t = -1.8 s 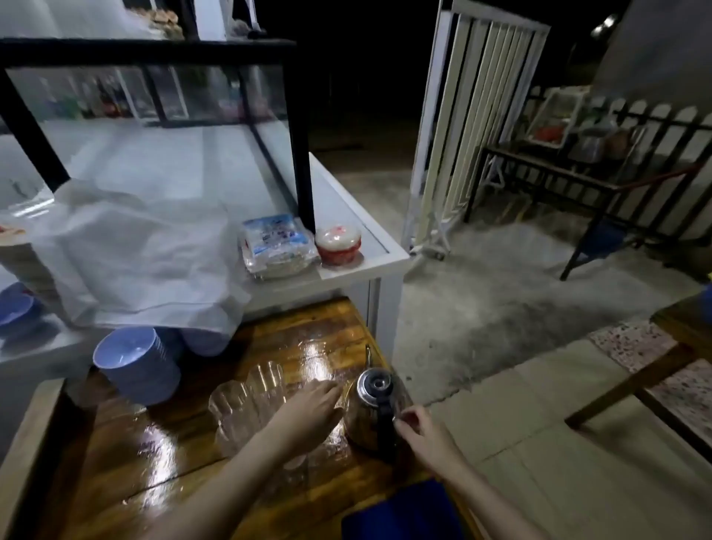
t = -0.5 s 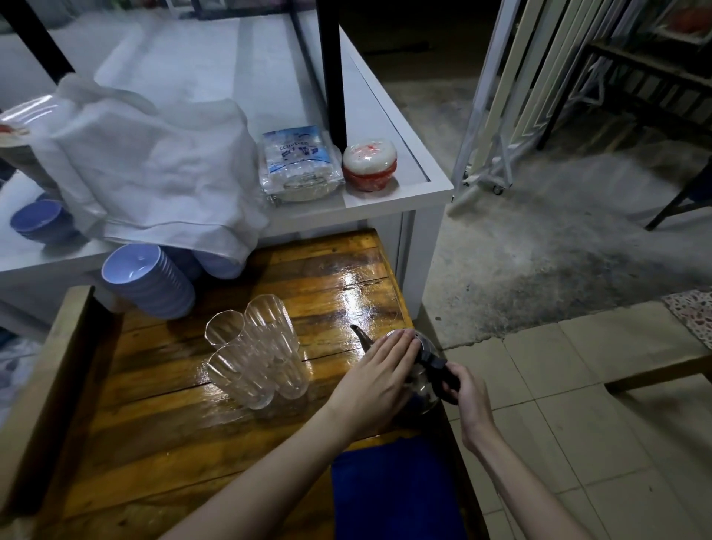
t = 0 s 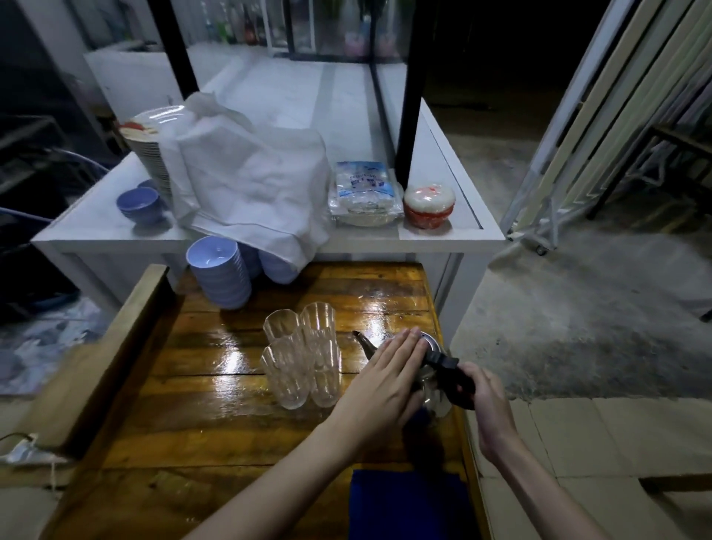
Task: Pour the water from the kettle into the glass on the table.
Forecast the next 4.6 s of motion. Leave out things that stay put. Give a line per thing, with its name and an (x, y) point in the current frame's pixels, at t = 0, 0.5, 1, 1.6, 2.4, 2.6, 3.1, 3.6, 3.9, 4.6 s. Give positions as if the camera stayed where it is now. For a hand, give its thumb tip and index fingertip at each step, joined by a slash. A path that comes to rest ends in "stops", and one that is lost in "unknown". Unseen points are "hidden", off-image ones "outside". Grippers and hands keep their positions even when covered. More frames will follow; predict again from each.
steel kettle with black handle: (429, 384) (414, 384) (413, 376) (411, 374) (411, 368) (413, 364) (415, 359) stops
left hand: (426, 386)/(421, 334) (408, 384)/(398, 329) (405, 380)/(389, 325) (394, 374)/(381, 323) (389, 366)/(376, 319) (390, 364)/(376, 316) (390, 361)/(377, 314) (392, 359)/(380, 312) stops
right hand: (464, 363)/(451, 373) (443, 349)/(425, 363) (435, 337)/(423, 356) (428, 331)/(419, 351) (422, 322)/(418, 348) (423, 317)/(420, 344) (423, 311)/(422, 338) (426, 308)/(423, 335) stops

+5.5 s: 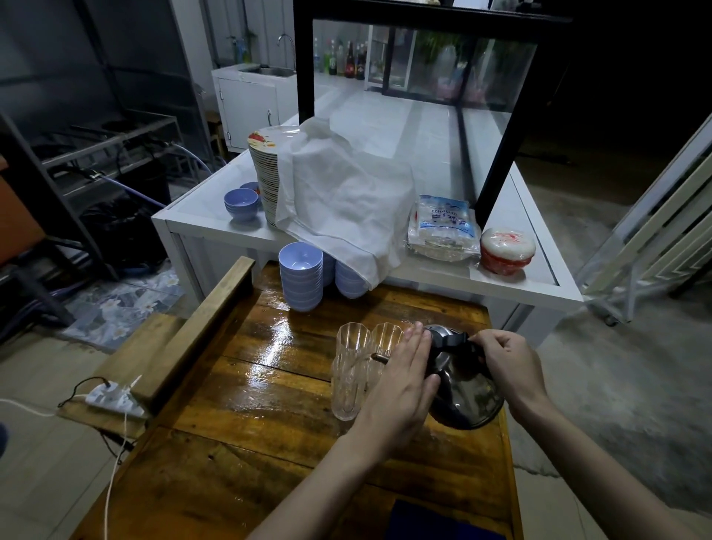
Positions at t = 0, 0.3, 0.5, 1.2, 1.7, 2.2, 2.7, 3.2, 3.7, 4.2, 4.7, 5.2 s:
steel kettle with black handle: (459, 380) (459, 375) (460, 372) (460, 370) (456, 366) (457, 362) (454, 359) (454, 356) (476, 375) (488, 350) (482, 338) (477, 329)
left hand: (437, 371)/(428, 326) (433, 369)/(420, 325) (433, 369)/(420, 324) (433, 367)/(418, 323) (429, 368)/(414, 323) (429, 367)/(412, 321) (426, 366)/(407, 320) (428, 362)/(410, 317) (459, 358)/(450, 314) (469, 340)/(455, 299) (460, 334)/(443, 296) (455, 329)/(434, 291)
right hand: (474, 333)/(469, 356) (467, 325)/(463, 351) (466, 322)/(467, 351) (464, 318)/(462, 347) (459, 316)/(458, 343) (457, 310)/(458, 335) (452, 306)/(452, 332) (454, 304)/(458, 332) (495, 327)/(487, 349) (502, 306)/(496, 328) (488, 292)/(488, 315) (476, 280)/(476, 303)

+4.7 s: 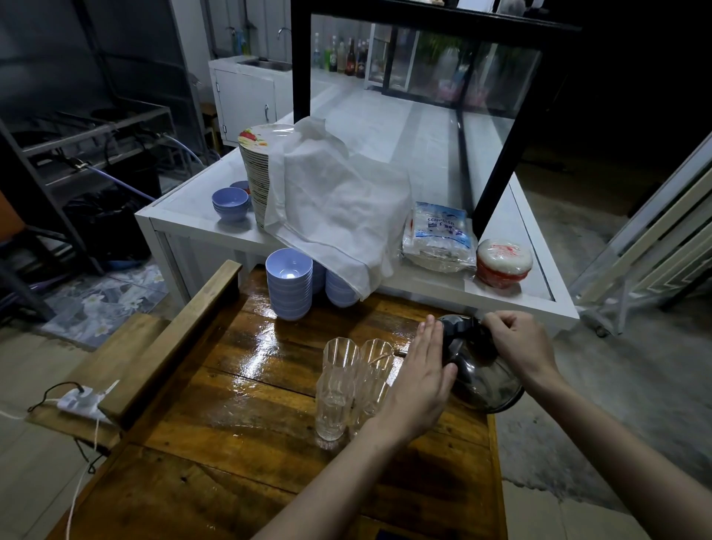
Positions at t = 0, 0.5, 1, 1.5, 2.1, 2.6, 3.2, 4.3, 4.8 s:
steel kettle with black handle: (476, 365) (472, 356) (468, 350) (465, 348) (463, 346) (460, 349) (467, 351) (432, 339) (422, 332)
left hand: (454, 361)/(437, 318) (448, 356)/(428, 313) (443, 353)/(421, 310) (443, 352)/(416, 311) (442, 351)/(415, 309) (438, 349)/(414, 308) (439, 348)/(421, 307) (403, 338)/(384, 299) (397, 336)/(372, 297)
right hand: (485, 315)/(483, 340) (473, 303)/(471, 327) (466, 297)/(463, 319) (460, 295)/(454, 312) (457, 293)/(454, 314) (456, 294)/(459, 318) (466, 296)/(469, 323) (424, 284)/(426, 305) (410, 281)/(421, 295)

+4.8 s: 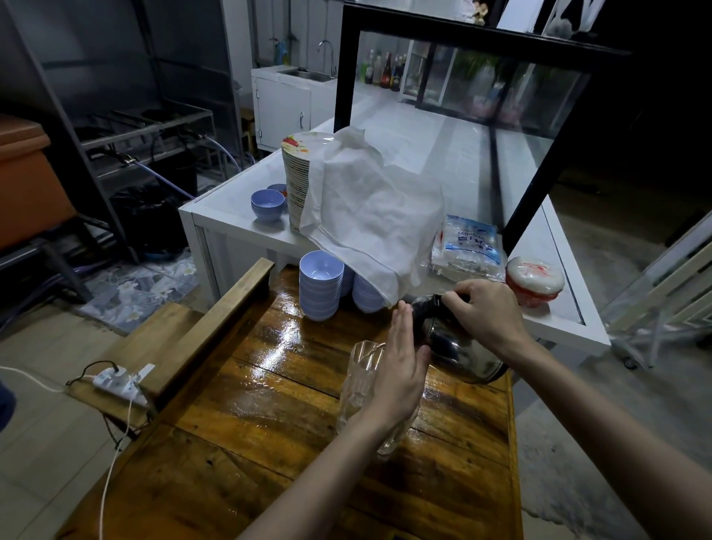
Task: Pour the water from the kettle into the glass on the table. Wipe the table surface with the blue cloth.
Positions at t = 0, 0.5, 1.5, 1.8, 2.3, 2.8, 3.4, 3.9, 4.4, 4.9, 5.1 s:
steel kettle with black handle: (454, 341) (449, 338) (442, 332) (437, 330) (434, 330) (440, 330) (484, 416) (488, 447) (486, 432) stops
left hand: (428, 343)/(406, 302) (426, 342)/(401, 304) (424, 344)/(393, 306) (423, 346)/(389, 308) (422, 348)/(385, 309) (424, 345)/(395, 303) (486, 398)/(489, 361) (511, 438)/(518, 400) (465, 503)/(475, 482) (272, 531)/(281, 507) (220, 506)/(227, 482)
right hand: (446, 289)/(454, 304) (439, 288)/(447, 306) (427, 284)/(444, 307) (423, 284)/(439, 309) (419, 285)/(437, 308) (432, 285)/(446, 310) (525, 399)/(510, 406) (545, 444)/(533, 442) (545, 501)/(543, 505) outside outside

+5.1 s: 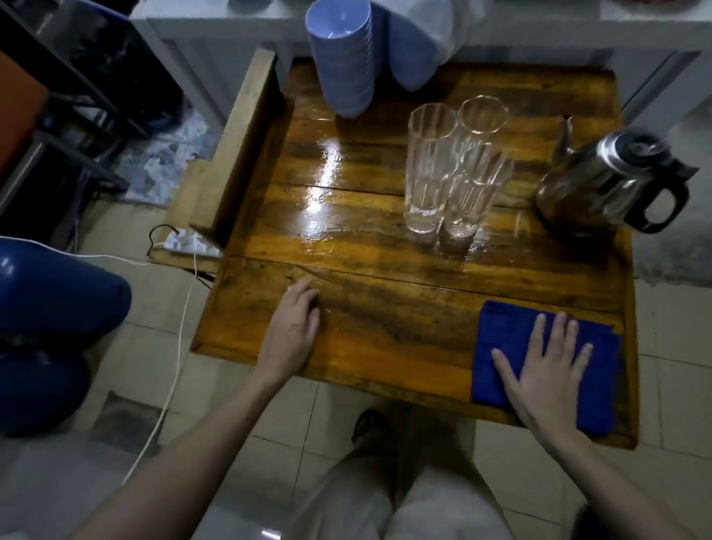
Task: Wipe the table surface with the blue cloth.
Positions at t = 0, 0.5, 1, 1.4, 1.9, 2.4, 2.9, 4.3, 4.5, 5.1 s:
blue cloth: (545, 367) (389, 336) (417, 342) (295, 306) (331, 320) (293, 252) (327, 285) (261, 205) (277, 226) (260, 222)
left hand: (312, 308)/(312, 289) (247, 279)/(236, 259) (246, 279)/(234, 259) (246, 279)/(233, 257) (247, 279)/(235, 257) stops
right hand: (494, 350)/(542, 318) (377, 340)/(387, 300) (418, 349)/(437, 304) (305, 320)/(316, 277) (349, 334)/(361, 291) (293, 257)/(301, 222) (340, 306)/(345, 268) (260, 219)/(254, 197) (288, 255)/(276, 229) (261, 238)/(254, 214)

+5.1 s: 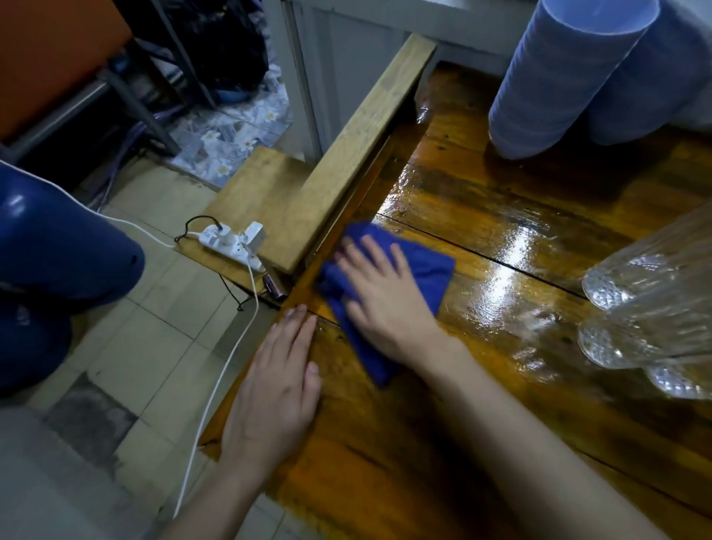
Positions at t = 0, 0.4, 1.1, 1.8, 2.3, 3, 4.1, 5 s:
blue cloth: (384, 295) (454, 386) (420, 330) (402, 348) (478, 351) (573, 499) (555, 474) (656, 532)
left hand: (315, 360)/(311, 316) (312, 358)/(299, 312) (314, 357)/(303, 309) (315, 360)/(305, 311) (313, 358)/(304, 312) (309, 356)/(304, 312) (335, 376)/(337, 332) (466, 431)/(473, 376)
right hand: (349, 297)/(343, 253) (411, 389)/(402, 333) (394, 325)/(386, 278) (358, 352)/(361, 300) (424, 333)/(442, 287) (521, 466)/(542, 407) (497, 452)/(511, 388) (603, 482)/(633, 428)

